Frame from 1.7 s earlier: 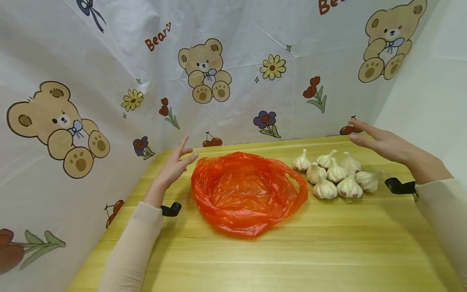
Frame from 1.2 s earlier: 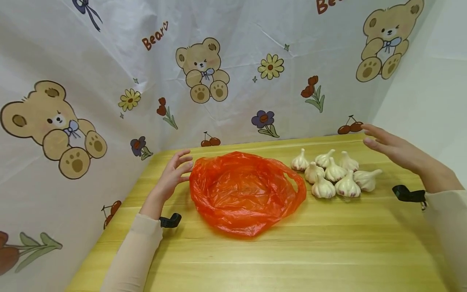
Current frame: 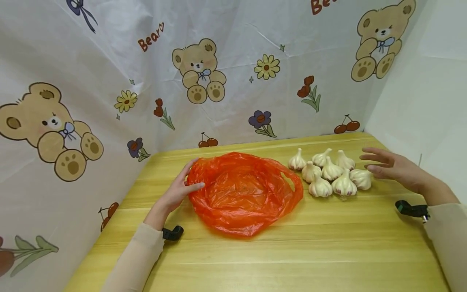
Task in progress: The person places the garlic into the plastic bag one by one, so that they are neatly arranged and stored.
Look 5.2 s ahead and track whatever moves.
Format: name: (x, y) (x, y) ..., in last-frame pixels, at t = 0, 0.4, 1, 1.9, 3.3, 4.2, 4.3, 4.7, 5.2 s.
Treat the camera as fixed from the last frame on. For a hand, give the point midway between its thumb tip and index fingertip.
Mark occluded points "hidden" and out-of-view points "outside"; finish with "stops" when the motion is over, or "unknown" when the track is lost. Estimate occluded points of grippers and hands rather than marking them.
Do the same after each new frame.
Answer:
white garlic bulb: (361, 179) (361, 179) (362, 178) (363, 174) (345, 153) (311, 148) (308, 148) (297, 148) (276, 148)
right hand: (371, 159) (369, 169) (365, 177) (364, 174) (346, 155) (312, 149) (308, 150) (297, 149) (276, 150)

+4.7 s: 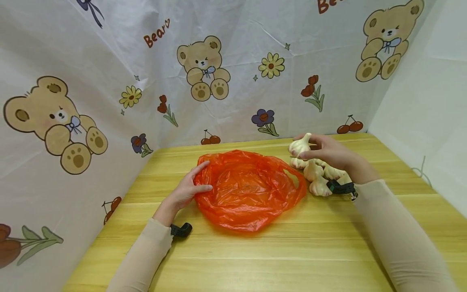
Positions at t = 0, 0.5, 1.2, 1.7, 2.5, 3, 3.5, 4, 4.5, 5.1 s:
white garlic bulb: (300, 147) (279, 146) (253, 150) (237, 160) (227, 168) (226, 170) (227, 172) stops
right hand: (300, 148) (279, 149) (254, 153) (238, 165) (226, 170) (225, 173) (226, 174) (227, 175) (227, 175) (233, 166)

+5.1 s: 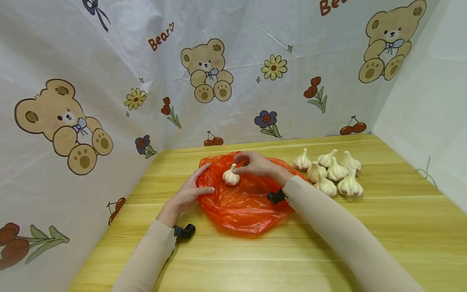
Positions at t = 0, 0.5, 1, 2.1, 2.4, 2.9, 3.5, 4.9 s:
right hand: (236, 167) (243, 166) (257, 167) (292, 168) (314, 163) (341, 163) (355, 163) (356, 188)

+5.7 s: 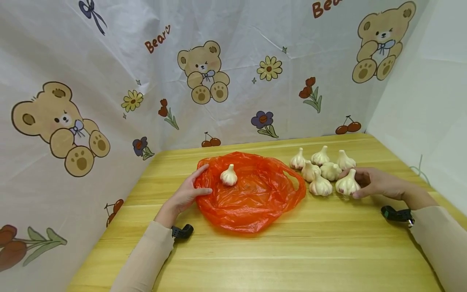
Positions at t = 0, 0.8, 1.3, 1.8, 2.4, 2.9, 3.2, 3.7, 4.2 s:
white garlic bulb: (347, 184) (340, 177) (328, 169) (313, 164) (294, 160) (275, 159) (263, 158) (248, 157) (244, 161)
right hand: (352, 188) (343, 180) (330, 172) (315, 166) (295, 163) (276, 161) (264, 161) (249, 162) (245, 165)

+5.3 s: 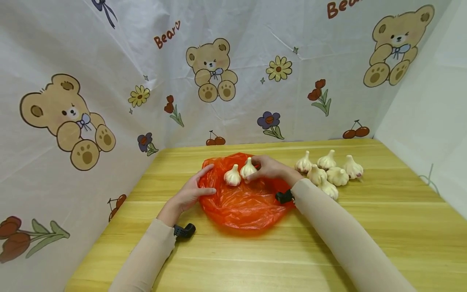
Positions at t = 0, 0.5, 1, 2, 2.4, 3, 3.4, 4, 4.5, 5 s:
right hand: (249, 175) (249, 177) (250, 176) (253, 164) (256, 165) (264, 170) (272, 171) (292, 174) (306, 170) (322, 172)

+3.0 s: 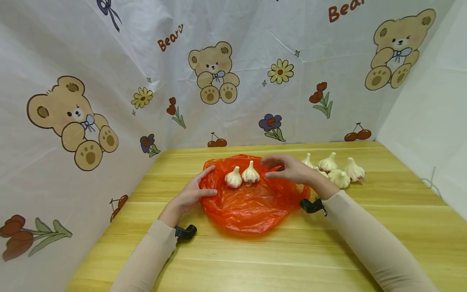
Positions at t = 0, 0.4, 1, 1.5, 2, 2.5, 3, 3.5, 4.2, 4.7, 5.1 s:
white garlic bulb: (327, 194) (327, 194) (327, 194) (327, 194) (327, 194) (327, 194) (324, 194) (325, 196) (326, 189) (319, 183) (313, 177)
right hand: (266, 172) (274, 173) (293, 176) (307, 172) (323, 174) (322, 181) (324, 194) (329, 202) (328, 195) (321, 187) (313, 181)

